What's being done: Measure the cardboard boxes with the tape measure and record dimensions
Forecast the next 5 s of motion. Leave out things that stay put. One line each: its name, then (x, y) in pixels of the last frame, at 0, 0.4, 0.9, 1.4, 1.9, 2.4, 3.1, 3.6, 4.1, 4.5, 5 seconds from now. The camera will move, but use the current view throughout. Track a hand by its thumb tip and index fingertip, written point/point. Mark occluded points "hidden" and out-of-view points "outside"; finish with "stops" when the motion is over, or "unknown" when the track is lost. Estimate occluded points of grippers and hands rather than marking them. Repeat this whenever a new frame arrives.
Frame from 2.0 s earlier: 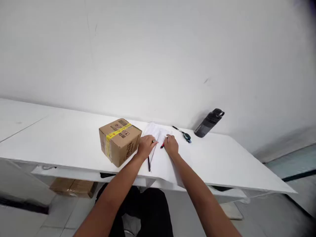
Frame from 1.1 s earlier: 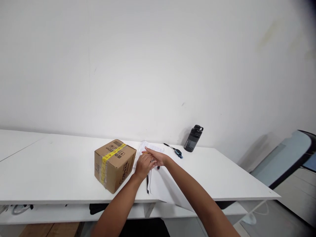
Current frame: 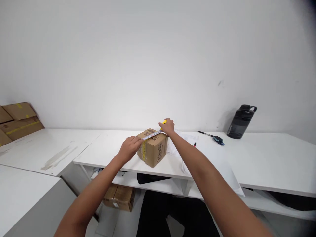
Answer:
small cardboard box with yellow tape: (153, 147) (153, 147) (153, 147) (153, 147) (153, 147) (153, 147) (152, 147) (150, 148) (142, 152) (138, 169) (138, 172)
yellow tape measure: (165, 122) (162, 122) (162, 123) (164, 129) (163, 135) (170, 134) (160, 136) (159, 135) (140, 139) (141, 136) (141, 143)
left hand: (141, 144)/(145, 141) (148, 144)/(152, 139) (148, 148)/(150, 140) (136, 132)/(141, 130) (150, 128)/(149, 131) (156, 126)/(149, 130) (144, 130)/(142, 133) (137, 131)/(137, 138) (124, 145)/(127, 149) (122, 154)/(122, 162) (133, 147)/(132, 153)
right hand: (160, 123)/(164, 120) (157, 124)/(160, 120) (157, 127)/(161, 120) (158, 128)/(165, 129) (159, 132)/(165, 135) (167, 129)/(174, 134) (157, 134)/(163, 135) (153, 133)/(161, 133) (133, 132)/(140, 135) (141, 130)/(141, 131) (142, 137)/(143, 139)

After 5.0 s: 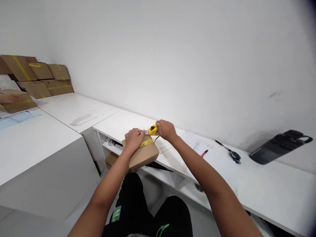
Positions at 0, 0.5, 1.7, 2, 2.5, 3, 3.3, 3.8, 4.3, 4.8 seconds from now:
small cardboard box with yellow tape: (143, 152) (162, 142) (167, 141) (166, 141) (165, 133) stops
yellow tape measure: (154, 130) (178, 126) (190, 132) (186, 133) (195, 173) (182, 222) (189, 183) (187, 149) stops
red and black pen: (204, 153) (204, 153) (204, 153) (204, 153) (204, 153) (204, 153) (204, 153) (198, 151) (202, 149) (205, 146)
left hand: (145, 131)/(143, 135) (171, 119)/(169, 122) (158, 128)/(154, 126) (158, 129)/(155, 126) (168, 179)/(161, 156) (184, 220)/(183, 211) (190, 176)/(186, 169) (189, 144)/(188, 143) stops
right hand: (157, 124)/(156, 126) (176, 125)/(179, 121) (192, 136)/(184, 130) (189, 136)/(181, 130) (191, 176)/(195, 167) unknown

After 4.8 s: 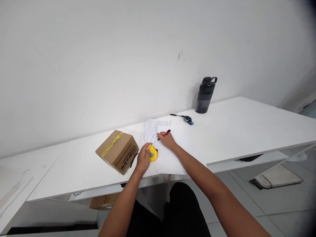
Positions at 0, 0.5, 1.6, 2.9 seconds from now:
left hand: (149, 147)/(151, 144) (149, 148)/(152, 143) (155, 152)/(151, 144) (155, 152)/(152, 145)
right hand: (158, 134)/(163, 139) (159, 134)/(163, 139) (160, 134)/(163, 139) (162, 129)/(165, 136)

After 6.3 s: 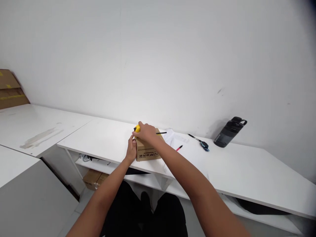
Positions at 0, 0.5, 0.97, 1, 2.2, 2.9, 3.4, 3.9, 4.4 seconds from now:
yellow tape measure: (138, 128) (140, 128) (155, 127) (157, 127) (163, 126) (169, 129) (162, 132) (163, 147) (159, 143)
right hand: (134, 132)/(140, 127) (136, 133)/(142, 128) (152, 131)/(158, 126) (154, 131)/(159, 126) (159, 130)/(164, 125) (165, 131)/(170, 127) (156, 136)/(166, 131) (159, 146)/(168, 149) (154, 145)/(163, 143)

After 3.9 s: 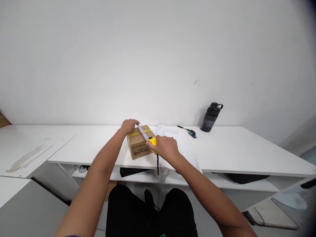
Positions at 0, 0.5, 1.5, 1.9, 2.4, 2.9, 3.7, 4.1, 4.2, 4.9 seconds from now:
small cardboard box with yellow tape: (140, 142) (140, 142) (135, 141) (121, 144) stops
yellow tape measure: (153, 144) (149, 141) (171, 139) (153, 134) (128, 150) (136, 128) (151, 184) (164, 163) (162, 149) (159, 149)
left hand: (135, 128)/(140, 125) (141, 128)/(139, 128) (136, 151)/(131, 135) (102, 151)/(99, 146) (121, 155)/(116, 158) (108, 143)/(106, 150) (138, 173)/(135, 182) (165, 158)/(167, 159) (169, 150)/(167, 148) (162, 144)/(159, 148)
right hand: (147, 144)/(157, 145) (143, 144)/(151, 140) (175, 145)/(175, 139) (153, 142)/(153, 130) (133, 153)/(126, 146) (140, 131)/(136, 125) (150, 187)/(147, 177) (173, 157)/(167, 155) (172, 135)/(174, 135) (170, 137)/(172, 137)

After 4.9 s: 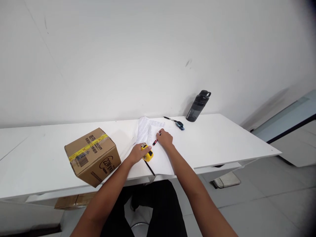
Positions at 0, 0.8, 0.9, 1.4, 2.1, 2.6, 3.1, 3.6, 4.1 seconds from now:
yellow tape measure: (147, 154) (147, 153) (147, 152) (147, 153) (147, 150) (146, 148) (147, 149) (144, 172) (97, 184)
red and black pen: (157, 140) (161, 138) (161, 137) (160, 138) (161, 138) (163, 138) (165, 136) (146, 144) hidden
left hand: (151, 147)/(147, 152) (150, 146)/(148, 151) (150, 145)/(148, 151) (150, 145)/(149, 150) (147, 142)/(148, 144) (144, 140)/(144, 141) (146, 141)/(146, 142) (143, 162)/(145, 161) (64, 167)/(85, 155)
right hand: (158, 134)/(159, 133) (157, 132)/(154, 138) (154, 133)/(156, 140) (153, 136)/(158, 141) (154, 136)/(159, 141) (156, 136)/(160, 142) (159, 136)/(162, 141) (150, 146)/(149, 136) (103, 212)/(100, 167)

